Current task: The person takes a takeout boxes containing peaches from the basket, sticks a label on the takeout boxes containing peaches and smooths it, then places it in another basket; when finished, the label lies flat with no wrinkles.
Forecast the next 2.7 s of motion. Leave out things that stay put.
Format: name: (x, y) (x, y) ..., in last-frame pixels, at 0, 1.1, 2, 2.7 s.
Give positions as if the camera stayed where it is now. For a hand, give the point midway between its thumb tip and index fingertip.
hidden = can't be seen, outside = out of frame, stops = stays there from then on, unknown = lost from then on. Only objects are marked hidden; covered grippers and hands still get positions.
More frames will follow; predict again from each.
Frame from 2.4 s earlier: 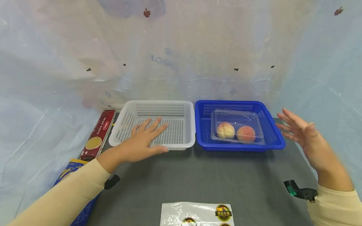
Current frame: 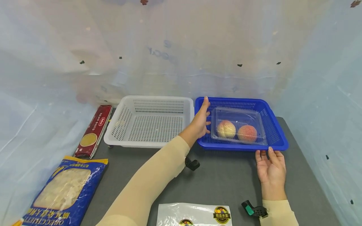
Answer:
clear plastic takeout box of peaches: (238, 126) (242, 127) (246, 124) (248, 126)
left hand: (206, 100) (215, 111) (220, 114) (216, 114)

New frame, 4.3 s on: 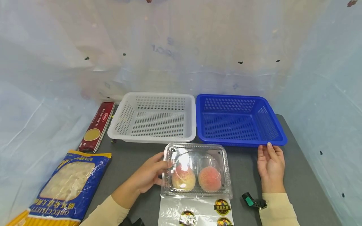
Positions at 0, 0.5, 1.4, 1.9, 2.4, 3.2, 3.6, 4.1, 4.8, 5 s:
white label backing sheet: (195, 213) (195, 213) (195, 213) (196, 212) (198, 216) (206, 199) (203, 157) (202, 137) (201, 132) (201, 133)
round black and gold fruit label: (187, 218) (187, 218) (187, 218) (187, 218) (188, 222) (196, 202) (193, 163) (194, 143) (194, 138) (194, 138)
left hand: (170, 159) (168, 156) (159, 177) (166, 201) (166, 211) (176, 191) (171, 158) (171, 139) (174, 132) (174, 132)
right hand: (271, 145) (270, 145) (270, 145) (270, 145) (270, 144) (270, 144) (271, 145) (294, 151) (247, 137) (226, 138)

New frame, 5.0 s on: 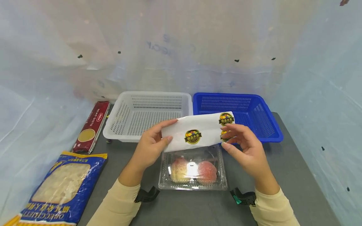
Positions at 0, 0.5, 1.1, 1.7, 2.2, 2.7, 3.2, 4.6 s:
white label backing sheet: (200, 131) (199, 131) (199, 135) (198, 133) (195, 140) (203, 167) (205, 208) (203, 213)
round black and gold fruit label: (193, 137) (194, 137) (195, 142) (195, 143) (207, 140) (229, 135) (228, 134) (199, 146)
left hand: (173, 131) (175, 132) (177, 133) (175, 132) (170, 135) (177, 156) (186, 200) (170, 176)
right hand: (224, 136) (200, 135) (196, 141) (200, 142) (214, 139) (238, 135) (236, 137) (202, 146)

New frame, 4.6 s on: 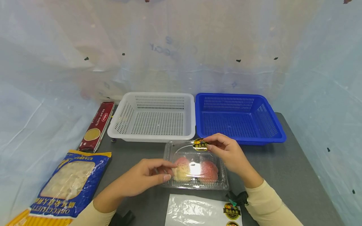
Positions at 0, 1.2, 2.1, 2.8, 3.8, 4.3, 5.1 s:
round black and gold fruit label: (200, 145) (195, 157) stops
left hand: (171, 174) (190, 157) (188, 160) (187, 167) (186, 176) stops
right hand: (203, 145) (194, 155) (194, 158) (193, 163) (197, 175) stops

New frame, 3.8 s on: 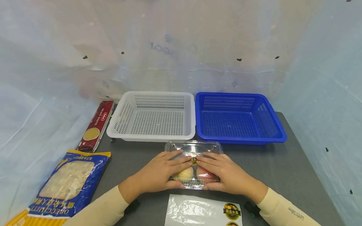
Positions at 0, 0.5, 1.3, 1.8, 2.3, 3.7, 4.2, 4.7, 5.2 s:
left hand: (186, 176) (184, 175) (185, 177) (184, 176) (167, 158) (108, 140) (108, 139) (113, 134) (118, 132)
right hand: (197, 175) (198, 176) (196, 176) (201, 178) (213, 158) (219, 157) (218, 157) (218, 157) (216, 160)

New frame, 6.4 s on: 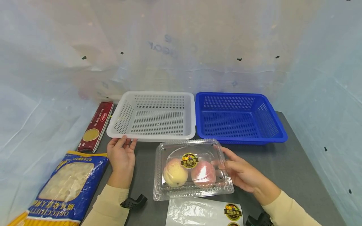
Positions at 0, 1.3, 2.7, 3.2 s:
clear plastic takeout box of peaches: (192, 169) (184, 118) (154, 119) (150, 120)
round black and gold fruit label: (189, 161) (184, 108) (149, 112) (148, 114)
right hand: (215, 157) (210, 114) (170, 110) (169, 116)

